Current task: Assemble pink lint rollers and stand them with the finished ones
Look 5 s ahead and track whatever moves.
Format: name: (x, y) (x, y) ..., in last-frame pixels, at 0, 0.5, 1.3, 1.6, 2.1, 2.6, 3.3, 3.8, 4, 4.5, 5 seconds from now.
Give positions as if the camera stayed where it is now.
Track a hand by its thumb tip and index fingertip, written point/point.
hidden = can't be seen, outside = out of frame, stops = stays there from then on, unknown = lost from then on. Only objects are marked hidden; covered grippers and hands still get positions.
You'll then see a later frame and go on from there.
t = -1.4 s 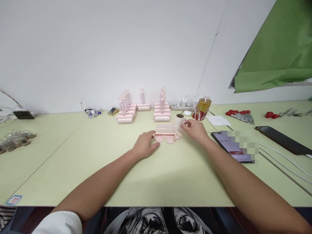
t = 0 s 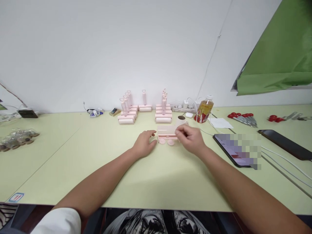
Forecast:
pink roller head frame: (145, 107) (145, 107) (145, 108) (150, 102) (162, 134) (154, 131) (112, 118) (118, 119) (124, 120) (157, 149) (154, 163)
clear roller cover: (145, 110) (145, 110) (145, 110) (150, 107) (169, 137) (162, 136) (141, 125) (139, 131) stops
white adhesive roll: hidden hidden hidden hidden (167, 136) (161, 135) (121, 117) (126, 119) (132, 121) (162, 143) (157, 154)
clear handle tube: (144, 99) (144, 99) (145, 102) (146, 93) (145, 127) (137, 126) (95, 120) (101, 120) (107, 120) (145, 160) (143, 178)
pink heart loop cap: (144, 92) (144, 92) (141, 86) (139, 83) (129, 123) (123, 122) (85, 122) (89, 118) (94, 119) (132, 174) (132, 198)
left hand: (155, 141)/(156, 133) (149, 116)/(150, 112) (144, 95)/(144, 94) (143, 84)/(141, 85) (143, 131)/(142, 125) (151, 136)/(151, 133) (111, 115)/(113, 117) (116, 116)/(119, 118) (124, 119)/(126, 119) (147, 136)/(150, 133) (150, 150)/(147, 146)
right hand: (177, 131)/(177, 134) (161, 152)/(162, 155) (160, 160)/(160, 162) (159, 148)/(159, 148) (158, 146)/(156, 145) (154, 143)/(155, 139) (147, 132)/(147, 122) (144, 134)/(143, 127) (139, 129)/(141, 123) (159, 144)/(159, 147) (153, 156)/(157, 159)

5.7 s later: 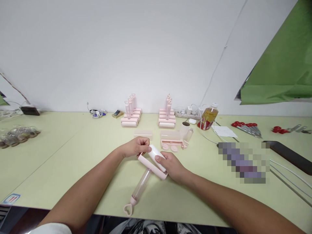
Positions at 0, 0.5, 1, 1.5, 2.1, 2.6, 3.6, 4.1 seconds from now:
white adhesive roll: (157, 157) (160, 154) (162, 156) (162, 156) (163, 152) (169, 144) (174, 144) (174, 144)
pink heart loop cap: (129, 208) (135, 211) stops
round pink end cap: hidden (150, 150) (151, 152) (151, 152) (150, 144) (141, 143) hidden hidden
left hand: (152, 150)/(145, 149) (151, 153)/(146, 153) (151, 152)/(153, 148) (151, 155)/(153, 151) (151, 145)/(157, 143) (147, 146)/(143, 145) (163, 155)/(165, 145) (161, 155)/(165, 144)
right hand: (154, 157)/(158, 162) (158, 160)/(159, 156) (160, 162)/(161, 158) (161, 164)/(160, 158) (161, 158)/(160, 153) (166, 148)/(166, 145) (170, 147)/(164, 143) (171, 145)/(165, 143)

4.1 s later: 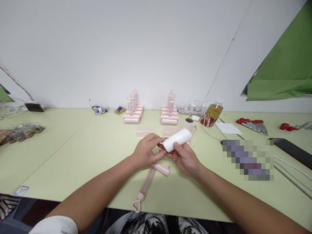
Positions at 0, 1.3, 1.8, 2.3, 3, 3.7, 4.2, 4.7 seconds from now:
pink roller head frame: (161, 169) (161, 169) (161, 169) (161, 169) (161, 169) (155, 163) (164, 143) (171, 158)
white adhesive roll: (177, 140) (179, 138) (181, 138) (177, 139) (140, 132) (132, 126) stops
clear handle tube: (147, 181) (147, 181) (147, 181) (147, 181) (147, 181) (147, 181) (151, 157) (157, 153)
pink heart loop cap: (137, 205) (137, 205) (137, 205) (137, 205) (137, 205) (138, 204) (138, 166) hidden
round pink end cap: (161, 146) (161, 144) (152, 144) stops
left hand: (164, 151)/(168, 141) (159, 150)/(161, 143) (143, 146)/(141, 145) (154, 145)/(153, 138) (134, 120)/(128, 116) (134, 123)/(128, 118) (160, 151)/(156, 152) (163, 154)/(162, 152)
right hand: (174, 141)/(168, 139) (174, 137)/(168, 138) (175, 138)/(169, 139) (171, 143)/(168, 140) (167, 148)/(165, 140) (157, 171)/(158, 169) (164, 151)/(167, 154) (167, 153)/(162, 150)

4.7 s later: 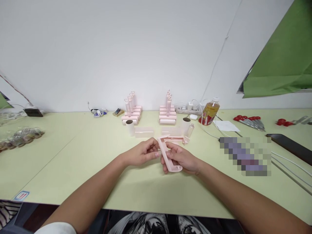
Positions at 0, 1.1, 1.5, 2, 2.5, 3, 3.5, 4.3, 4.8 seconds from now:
pink roller head frame: (166, 157) (168, 158) (165, 159) (148, 138) (150, 139) stops
clear handle tube: (154, 153) (152, 150) (152, 149) (139, 132) (139, 134) (145, 142) (160, 154) (170, 156) (174, 143)
right hand: (165, 153)/(160, 150) (162, 153)/(159, 151) (159, 161)/(159, 161) (164, 146)/(163, 144) (162, 150)/(161, 149) (161, 152)/(161, 152) (160, 154)/(161, 153) (165, 158)/(160, 154) (165, 146)/(165, 142)

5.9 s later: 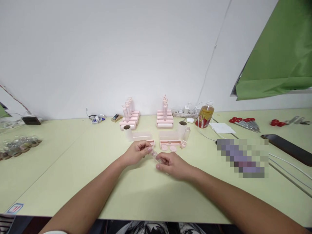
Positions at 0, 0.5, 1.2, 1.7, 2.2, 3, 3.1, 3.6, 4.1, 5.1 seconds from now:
clear handle tube: (157, 157) (159, 159) (157, 154) (140, 144) (129, 137) stops
pink heart loop cap: (152, 151) (151, 152) (152, 148) hidden hidden hidden (121, 136) (123, 136) (123, 137) (125, 141)
left hand: (152, 147)/(151, 151) (150, 144)/(150, 145) (151, 144)/(154, 146) (138, 135)/(136, 139) (130, 130)/(127, 132) (117, 133)/(117, 128) (120, 137)/(120, 133) (126, 140)/(125, 137) (139, 144)/(140, 145) (157, 168)/(159, 168)
right hand: (157, 167)/(162, 166) (157, 167)/(162, 166) (157, 167)/(166, 166) (158, 166)/(153, 156) (157, 166)/(153, 160) (157, 167)/(153, 162) (157, 167)/(153, 162) (157, 167)/(153, 163) (158, 162)/(155, 160) (195, 122)/(190, 122)

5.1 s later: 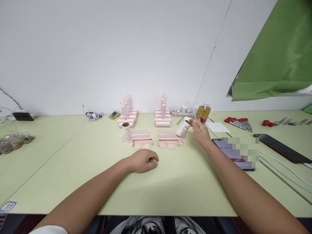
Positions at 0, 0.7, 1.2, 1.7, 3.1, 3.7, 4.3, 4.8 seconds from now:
white adhesive roll: (184, 128) (205, 119) (155, 156) (155, 152) (155, 153) (155, 153) (155, 156) (156, 156)
round pink end cap: (162, 146) (162, 146) (162, 146) (162, 146) (168, 150) (167, 150) (159, 147) (159, 147)
left hand: (155, 165)/(157, 165) (156, 161)/(158, 160) (162, 166)/(161, 152) (162, 162)/(155, 157) (161, 164)/(156, 157) (161, 164)/(156, 157) (162, 164)/(156, 158) (164, 163)/(155, 159)
right hand: (193, 121)/(188, 121) (211, 116)/(215, 114) (164, 146)/(163, 145) (169, 149)/(165, 146) (169, 155)/(167, 153) (167, 152)/(166, 154) (163, 151)/(154, 144) (164, 152)/(156, 142)

